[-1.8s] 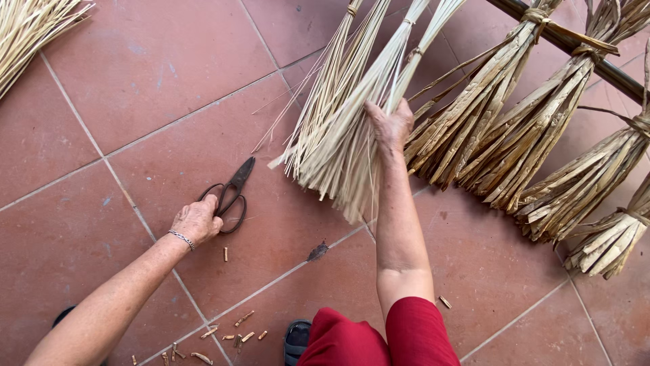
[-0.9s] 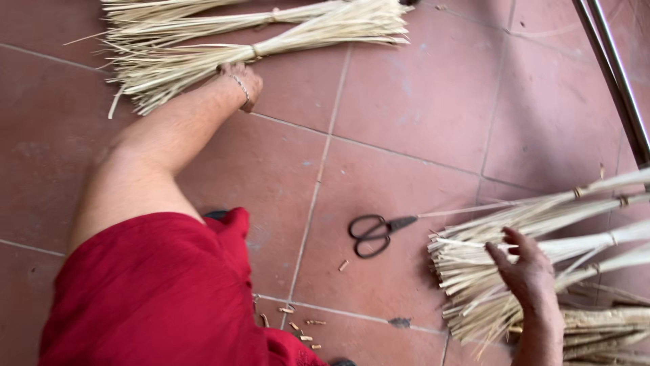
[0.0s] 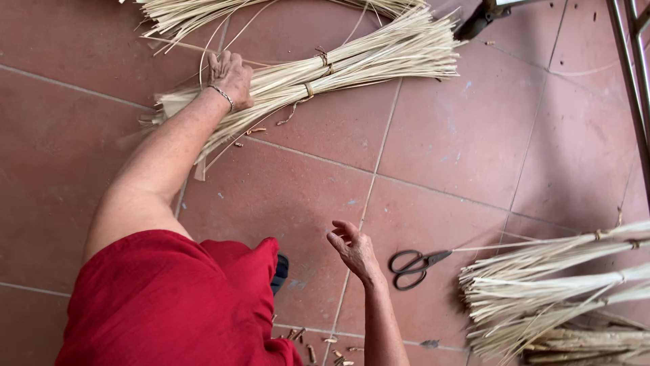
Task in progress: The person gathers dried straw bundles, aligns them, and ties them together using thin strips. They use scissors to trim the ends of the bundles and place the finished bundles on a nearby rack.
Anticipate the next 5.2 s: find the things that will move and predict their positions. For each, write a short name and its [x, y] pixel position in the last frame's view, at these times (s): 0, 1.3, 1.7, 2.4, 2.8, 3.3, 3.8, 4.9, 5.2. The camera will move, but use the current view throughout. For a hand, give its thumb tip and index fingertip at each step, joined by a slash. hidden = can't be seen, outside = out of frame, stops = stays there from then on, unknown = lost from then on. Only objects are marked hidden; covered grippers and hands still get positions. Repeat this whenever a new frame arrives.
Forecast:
thick tied straw bundle: [309, 89] [358, 151] [368, 170] [426, 197] [432, 208] [407, 208] [355, 210] [338, 195] [350, 200]
thin tied straw bundle: [323, 58] [353, 104] [371, 133] [429, 162] [437, 172] [408, 174] [389, 167] [394, 177] [394, 177]
thin tied straw bundle: [329, 69] [369, 116] [383, 137] [435, 166] [444, 176] [416, 179] [403, 177] [407, 183] [410, 187]
left hand: [252, 105]/[247, 75] [305, 189]/[305, 177] [334, 198]/[335, 198] [328, 209]/[329, 208] [328, 205]/[329, 204] [340, 215]/[341, 215] [338, 220]/[352, 202] [341, 215]/[340, 208] [349, 215]/[359, 199]
right hand: [329, 235]/[335, 223] [319, 201]/[321, 198] [312, 229]/[333, 213] [377, 255]/[412, 238] [380, 262]/[412, 245] [374, 276]/[401, 254] [352, 315]/[328, 269] [360, 258]/[386, 252] [326, 248]/[334, 244]

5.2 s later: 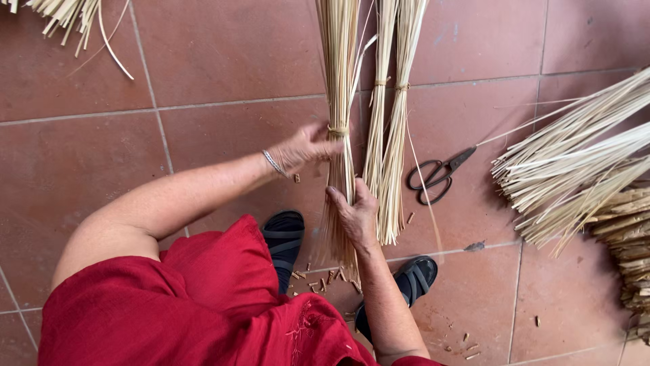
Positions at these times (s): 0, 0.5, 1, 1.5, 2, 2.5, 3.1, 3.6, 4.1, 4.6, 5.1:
thick tied straw bundle: [338, 131] [318, 164] [292, 209] [295, 214] [295, 217] [295, 213] [290, 171] stops
thin tied straw bundle: [380, 83] [380, 83] [380, 83] [380, 83] [380, 83] [380, 83] [380, 86] [343, 117] [341, 146] [261, 79] [250, 63]
left hand: [338, 148]/[349, 126] [308, 93]/[303, 82] [277, 139]/[279, 121] [276, 143]/[286, 128] [276, 142]/[287, 129] [282, 134]/[284, 123] [274, 98]/[257, 79] [317, 28]/[308, 0] [307, 21]/[328, 7] [173, 34]/outside [187, 27]/outside
right hand: [329, 190]/[338, 182] [322, 199]/[339, 167] [256, 121]/[268, 102] [308, 103]/[305, 102] [316, 99]/[304, 101] [323, 96]/[323, 94] [369, 121]/[386, 113] [351, 151]/[358, 152] [368, 42]/outside [244, 7]/outside [234, 49]/[265, 0]

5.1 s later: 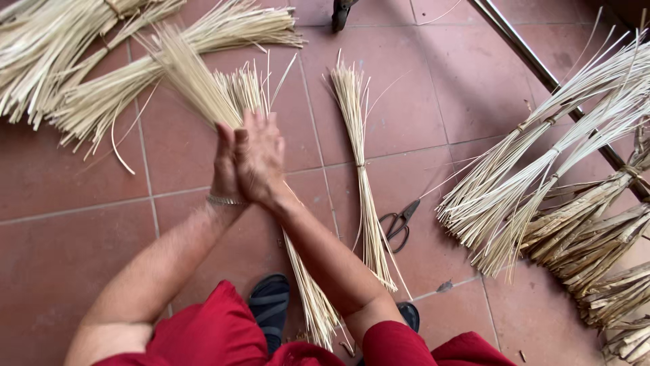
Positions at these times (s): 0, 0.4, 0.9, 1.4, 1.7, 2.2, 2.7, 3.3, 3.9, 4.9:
thin tied straw bundle: [244, 147] [243, 157] [234, 162] [262, 195] [266, 149] [199, 162] [157, 169] [179, 168] [212, 155] [252, 179]
left hand: [211, 124]/[249, 107] [215, 126]/[255, 109] [210, 131]/[237, 114] [177, 95]/[227, 92] [219, 144]/[233, 113] [221, 163]/[248, 146] [173, 173]/[208, 143] [200, 180]/[224, 147] [248, 168]/[268, 167] [241, 174]/[240, 176]
right hand: [236, 138]/[252, 109] [240, 145]/[248, 113] [234, 154]/[239, 123] [288, 203]/[293, 173] [286, 186]/[279, 184] [237, 185]/[250, 149] [198, 174]/[203, 138] [219, 160]/[222, 134] [264, 143]/[253, 134] [264, 182]/[264, 175]

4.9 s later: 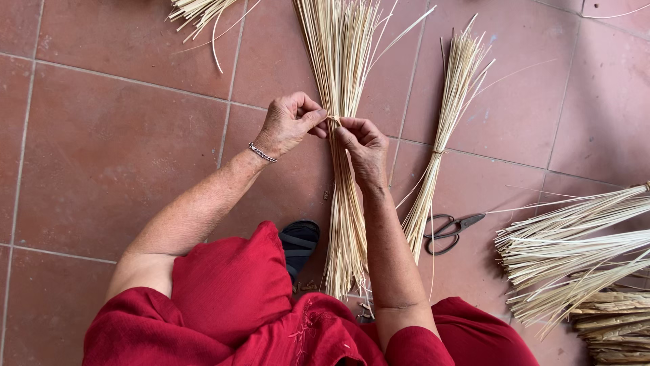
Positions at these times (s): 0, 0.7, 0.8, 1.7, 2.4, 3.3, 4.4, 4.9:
thin tied straw bundle: [334, 120] [346, 126] [346, 126] [348, 133] [327, 124] [293, 106] [317, 120] [317, 120]
thin tied straw bundle: [438, 151] [438, 151] [438, 151] [438, 151] [438, 151] [434, 149] [407, 97] [386, 73]
left hand: [322, 111]/[320, 113] [338, 127]/[328, 130] [339, 130]/[332, 133] [341, 136]/[340, 146] [308, 82]/[306, 91] [300, 119]/[288, 95] [385, 145]/[375, 148] [372, 126]/[384, 110]
right hand: [342, 128]/[344, 122] [360, 123]/[355, 125] [361, 125]/[356, 124] [365, 124]/[364, 129] [326, 157]/[339, 132] [413, 184]/[423, 182] [408, 161]/[398, 159] [385, 178]/[376, 159]

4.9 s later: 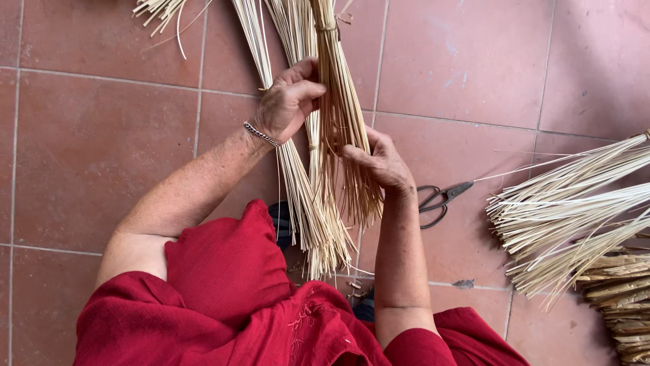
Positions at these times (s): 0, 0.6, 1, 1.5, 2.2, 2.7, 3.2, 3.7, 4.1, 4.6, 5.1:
thin tied straw bundle: [268, 88] [268, 88] [268, 88] [268, 88] [268, 88] [268, 88] [257, 65] [277, 41] [290, 22] [369, 33] [501, 37]
thin tied straw bundle: [326, 29] [294, 36] [305, 28] [317, 42] [302, 24] [341, 23] [347, 55] [346, 30] [313, 19] [393, 32] [519, 42]
left hand: [322, 87]/[333, 70] [320, 90]/[322, 52] [331, 116]/[327, 105] [319, 112]/[314, 108] [319, 101]/[312, 95] [286, 125]/[271, 136] [273, 90]/[267, 80] [287, 67]/[287, 60] [297, 69]/[302, 69] [387, 51]/[385, 18] [508, 51]/[518, 21]
right hand: [346, 144]/[339, 127] [333, 140]/[333, 128] [336, 139]/[339, 127] [362, 128]/[345, 129] [330, 155]/[332, 126] [343, 143]/[347, 136] [340, 130]/[342, 121] [342, 132]/[345, 122] [322, 135]/[322, 127] [345, 114]/[349, 97] [430, 82]/[437, 73]

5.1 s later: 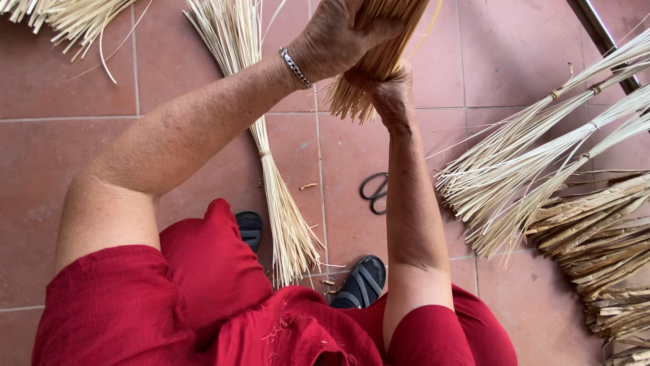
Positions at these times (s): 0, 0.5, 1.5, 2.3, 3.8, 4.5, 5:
thick tied straw bundle: [264, 154] [264, 154] [264, 154] [264, 154] [262, 147] [244, 130] [280, 117]
thin tied straw bundle: [376, 15] [369, 42] outside [642, 19] [463, 31] stops
thin tied straw bundle: [400, 20] [385, 65] [442, 4] [648, 39] [499, 58] stops
left hand: [399, 31]/[401, 5] [374, 62]/[382, 43] [368, 47]/[370, 40] [342, 130]/[341, 103] [224, 128]/[222, 123] [249, 89]/[253, 86] [279, 125]/[274, 124]
right hand: [349, 73]/[353, 63] [341, 93]/[347, 88] [325, 133]/[340, 103] [469, 93]/[468, 96] [265, 162]/[275, 161] [262, 131]/[248, 129] [288, 118]/[291, 108]

